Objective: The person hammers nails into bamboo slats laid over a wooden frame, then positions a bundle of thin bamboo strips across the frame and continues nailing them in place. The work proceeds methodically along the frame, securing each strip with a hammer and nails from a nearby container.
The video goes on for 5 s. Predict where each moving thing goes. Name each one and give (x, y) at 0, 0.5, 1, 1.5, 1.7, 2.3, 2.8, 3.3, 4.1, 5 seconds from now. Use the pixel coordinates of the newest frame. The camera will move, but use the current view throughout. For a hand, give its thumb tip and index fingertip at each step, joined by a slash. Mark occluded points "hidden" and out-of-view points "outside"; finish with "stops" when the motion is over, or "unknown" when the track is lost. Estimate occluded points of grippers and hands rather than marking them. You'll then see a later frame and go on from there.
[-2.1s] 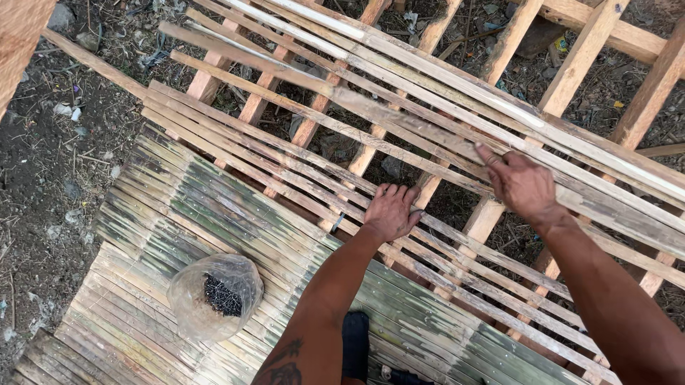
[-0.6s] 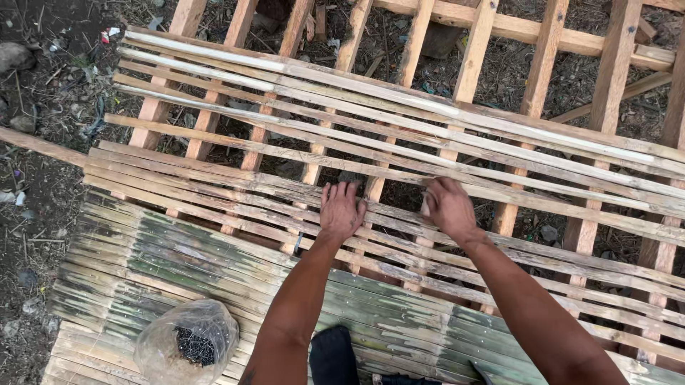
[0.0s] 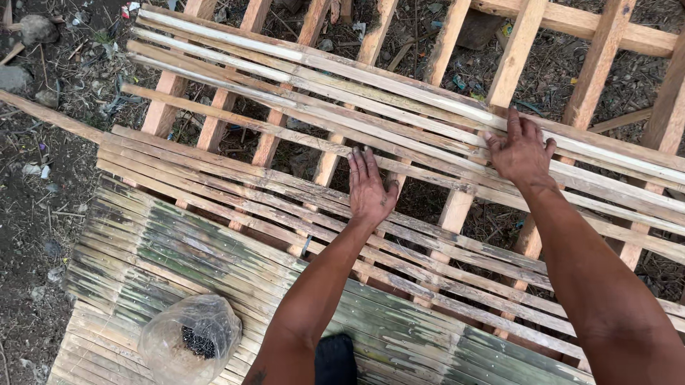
thin bamboo slat: (497, 111) (507, 102) (477, 205) (468, 209) (470, 219) stops
brown-tipped bamboo slat: (462, 186) (462, 186) (462, 186) (462, 186) (462, 186) (495, 207) (499, 210) (468, 215) stops
left hand: (394, 178)/(364, 146) (393, 182)/(379, 140) (412, 197)/(409, 169) (408, 201)/(397, 183) (412, 186)/(411, 159) (440, 196)/(437, 167) (430, 196)/(428, 184) (421, 184)/(425, 157) (441, 165)/(440, 132) (430, 174)/(440, 140)
right hand: (488, 133)/(513, 108) (528, 111)/(540, 118) (476, 216)/(472, 206) (534, 230)/(542, 217) (558, 218)/(573, 201) (518, 225)/(510, 202) (542, 215)/(543, 212) (546, 198)/(558, 179) (540, 148)/(538, 143) (526, 156)/(535, 154)

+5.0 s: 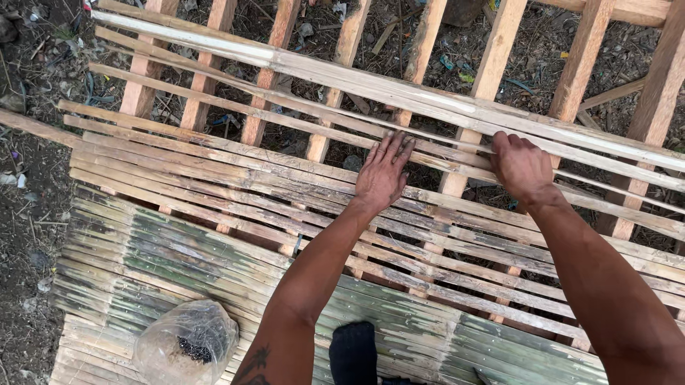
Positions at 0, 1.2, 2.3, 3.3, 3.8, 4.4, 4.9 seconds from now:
pale bamboo slat: (467, 147) (456, 152) (476, 197) (497, 221) stops
narrow tan bamboo slat: (458, 168) (458, 168) (458, 168) (514, 181) (499, 179) (450, 172) (437, 173)
long yellowish bamboo slat: (482, 107) (482, 107) (482, 107) (482, 107) (576, 135) (476, 177) hidden
bundle of thin bamboo strips: (477, 120) (466, 132) (672, 200) (672, 200) (672, 200) (672, 200) (509, 171)
left hand: (405, 175)/(412, 141) (406, 176)/(410, 140) (417, 200)/(425, 174) (514, 161)/(523, 132) (553, 137)/(532, 121) (436, 197)/(430, 165) (442, 197)/(430, 139)
right hand: (498, 150)/(506, 148) (485, 133)/(497, 123) (491, 205)/(473, 182) (640, 219)/(650, 226) (626, 202)/(615, 204) (563, 205)/(574, 208) (581, 186)/(603, 194)

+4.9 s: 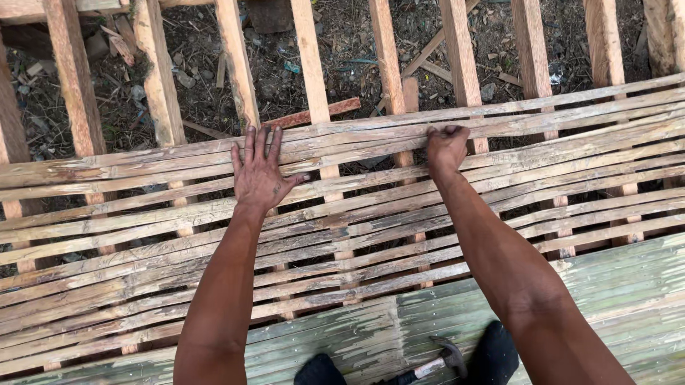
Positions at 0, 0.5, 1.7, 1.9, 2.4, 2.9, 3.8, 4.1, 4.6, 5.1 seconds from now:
narrow tan bamboo slat: (329, 158) (333, 189) hidden hidden hidden hidden hidden hidden hidden hidden
bundle of thin bamboo strips: (324, 140) (344, 119) (344, 119) (345, 111) (340, 107) (345, 104) (350, 109) (348, 120) (346, 118) (426, 115)
left hand: (307, 180)/(277, 130) (324, 163)/(301, 126) (300, 176)/(288, 150) (293, 162)/(270, 138) (286, 155)/(271, 125) (283, 152)/(273, 124) (283, 157)/(273, 129) (302, 137)/(276, 110) (292, 121)/(270, 95) (210, 215)/(181, 197)
right hand: (430, 134)/(448, 136) (401, 175)/(410, 159) (391, 148)/(394, 133) (361, 142)/(366, 118) (363, 84)/(372, 85) (360, 80)/(364, 85) (355, 87)/(352, 86) (397, 92)/(417, 72) (386, 107)/(407, 81) (275, 252)/(283, 242)

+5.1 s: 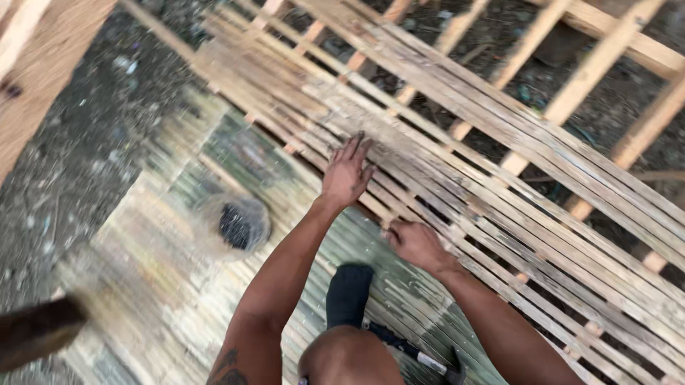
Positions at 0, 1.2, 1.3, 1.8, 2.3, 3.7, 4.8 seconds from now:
plastic-lined container of nails: (232, 225) (592, 243) outside outside outside outside outside
left hand: (372, 171)/(367, 142) (523, 260)/(530, 254) (581, 292)/(589, 294) outside outside outside outside
right hand: (386, 238)/(394, 236) outside/(676, 335) outside outside outside outside outside

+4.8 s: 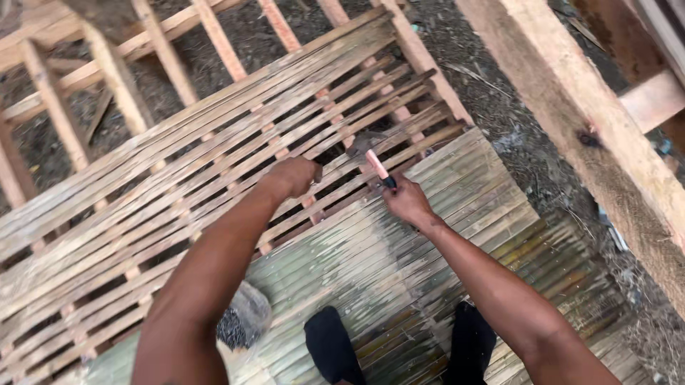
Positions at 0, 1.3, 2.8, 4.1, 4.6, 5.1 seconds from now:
claw hammer: (378, 167) (480, 130) (487, 121) (483, 126) (487, 109) (355, 181)
plastic-lined container of nails: (242, 318) hidden hidden hidden hidden (244, 293)
left hand: (305, 183)/(317, 179) (458, 105)/(459, 102) (395, 146)/(413, 134) (386, 150)/(416, 129) (394, 144)/(412, 131) (250, 261)/(253, 263)
right hand: (385, 188)/(390, 180) (477, 150)/(481, 149) (476, 141)/(481, 140) (475, 141)/(482, 138) (475, 132)/(474, 140) (363, 200)/(366, 202)

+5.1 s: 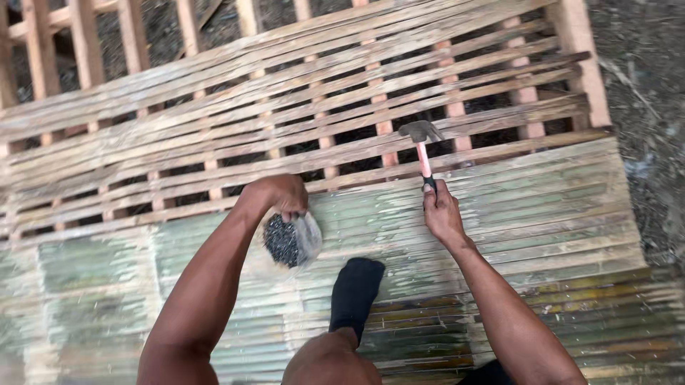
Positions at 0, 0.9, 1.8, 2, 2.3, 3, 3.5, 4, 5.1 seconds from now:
claw hammer: (425, 163) (507, 167) (594, 154) (572, 137) (593, 149) (588, 127) (561, 139) (611, 118) (551, 171)
plastic-lined container of nails: (289, 238) (450, 256) (482, 254) stops
left hand: (300, 210)/(301, 213) (439, 276)/(443, 279) (547, 121)/(546, 117) (545, 121)/(545, 115) (524, 147)/(496, 137) (526, 143)/(502, 133) (525, 141)/(500, 132) (504, 194)/(504, 192) (477, 252)/(489, 249)
right hand: (428, 186)/(429, 188) (508, 193)/(509, 194) (580, 186)/(580, 185) (571, 166)/(570, 172) (584, 175)/(579, 181) (583, 158)/(577, 165) (564, 163)/(563, 171) (592, 151)/(587, 150) (542, 193)/(545, 197)

